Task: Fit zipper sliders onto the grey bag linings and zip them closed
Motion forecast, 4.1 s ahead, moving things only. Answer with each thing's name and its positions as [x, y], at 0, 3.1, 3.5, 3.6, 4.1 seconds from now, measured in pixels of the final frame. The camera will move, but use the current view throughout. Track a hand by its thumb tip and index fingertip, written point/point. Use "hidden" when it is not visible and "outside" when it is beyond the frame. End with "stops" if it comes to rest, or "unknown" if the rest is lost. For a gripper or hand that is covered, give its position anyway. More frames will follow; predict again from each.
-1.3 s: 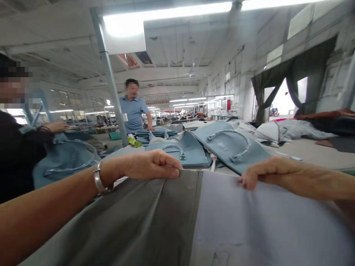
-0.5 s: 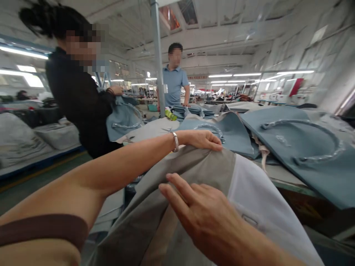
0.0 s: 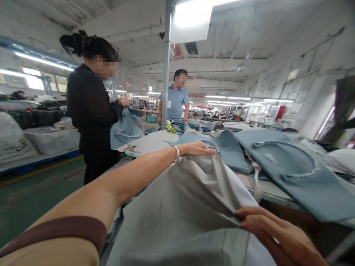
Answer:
grey bag lining with blue zipper: [183, 214] hidden [230, 201] [247, 201] [242, 216]

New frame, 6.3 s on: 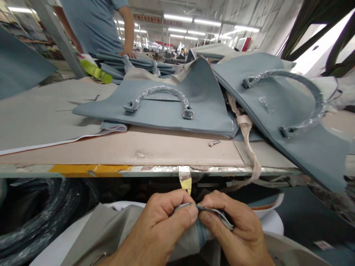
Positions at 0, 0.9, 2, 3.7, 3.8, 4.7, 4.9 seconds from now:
grey bag lining with blue zipper: [191, 240] [195, 256] outside hidden hidden outside outside
left hand: [196, 207]/[193, 225] [196, 217]/[193, 241] [195, 222]/[189, 239] unknown
right hand: [201, 211]/[200, 214] [199, 218]/[197, 224] [201, 226]/[195, 220] unknown

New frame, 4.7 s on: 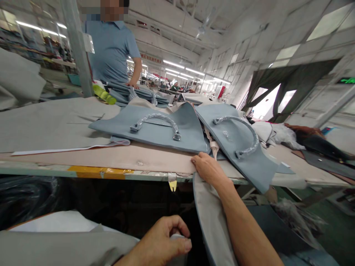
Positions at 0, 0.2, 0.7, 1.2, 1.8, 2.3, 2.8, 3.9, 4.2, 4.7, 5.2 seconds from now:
grey bag lining with blue zipper: [111, 250] [93, 254] [80, 254] [83, 250] [137, 255] outside outside [155, 220] [156, 219] [157, 219] [159, 217]
small metal zipper slider: hidden hidden [170, 204] [172, 198] [174, 192] stops
left hand: [188, 247]/[188, 239] [185, 244]/[181, 241] [162, 233]/[160, 236] [162, 234]/[159, 239] [193, 229]/[186, 227] [214, 237]/[206, 248] [181, 243]/[168, 255] [171, 192]/[160, 201] [172, 192]/[160, 200] [173, 193]/[163, 199] [174, 191]/[165, 198]
right hand: [196, 161]/[193, 162] [198, 162]/[197, 161] [174, 199]/[175, 197] [167, 193]/[170, 190] [203, 185]/[199, 188] [211, 192]/[208, 188] [213, 195]/[213, 199] [180, 191]/[191, 199] [179, 191]/[191, 198] [178, 191]/[188, 198] [177, 187]/[187, 195]

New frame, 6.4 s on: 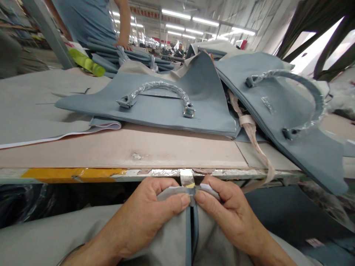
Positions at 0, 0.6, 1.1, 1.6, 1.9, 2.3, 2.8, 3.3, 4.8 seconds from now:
grey bag lining with blue zipper: [177, 236] [176, 236] [176, 238] [176, 241] [175, 245] [175, 245] [175, 245] [180, 239] [176, 242]
left hand: [191, 196]/[175, 209] [195, 201]/[177, 209] [194, 204]/[178, 210] [191, 206]/[179, 209] [191, 212]/[176, 214] [191, 212]/[179, 215] [194, 211]/[179, 215] [193, 200]/[176, 210] [193, 207]/[177, 212]
right hand: [197, 191]/[207, 207] [195, 199]/[201, 210] [195, 198]/[202, 210] [195, 200]/[196, 210] [195, 206]/[205, 216] [196, 204]/[203, 216] [195, 202]/[203, 213] [194, 197]/[197, 207] [195, 207]/[212, 212]

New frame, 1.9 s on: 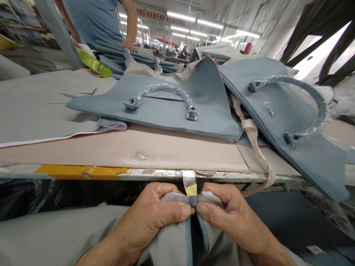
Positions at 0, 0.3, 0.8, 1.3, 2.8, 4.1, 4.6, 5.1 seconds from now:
grey bag lining with blue zipper: [177, 242] [177, 242] [178, 242] [182, 237] [179, 239] [179, 239] [182, 235] [180, 236]
left hand: [194, 212]/[179, 214] [193, 212]/[181, 215] [196, 211]/[182, 214] [195, 201]/[179, 210] [196, 207]/[180, 212] [195, 207]/[180, 211] [195, 200]/[180, 208] [196, 203]/[179, 208]
right hand: [197, 206]/[206, 216] [198, 205]/[205, 217] [197, 203]/[204, 214] [196, 198]/[199, 208] [197, 208]/[213, 213] [197, 204]/[207, 213] [198, 200]/[200, 209] [197, 204]/[209, 212]

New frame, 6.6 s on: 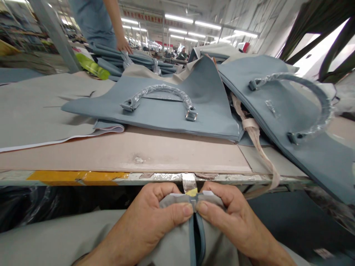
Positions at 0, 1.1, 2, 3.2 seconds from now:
left hand: [197, 208]/[179, 214] [193, 221]/[180, 221] [195, 212]/[178, 218] [197, 208]/[181, 216]
right hand: [198, 204]/[202, 216] [198, 214]/[209, 223] [198, 214]/[213, 221] [197, 207]/[209, 217]

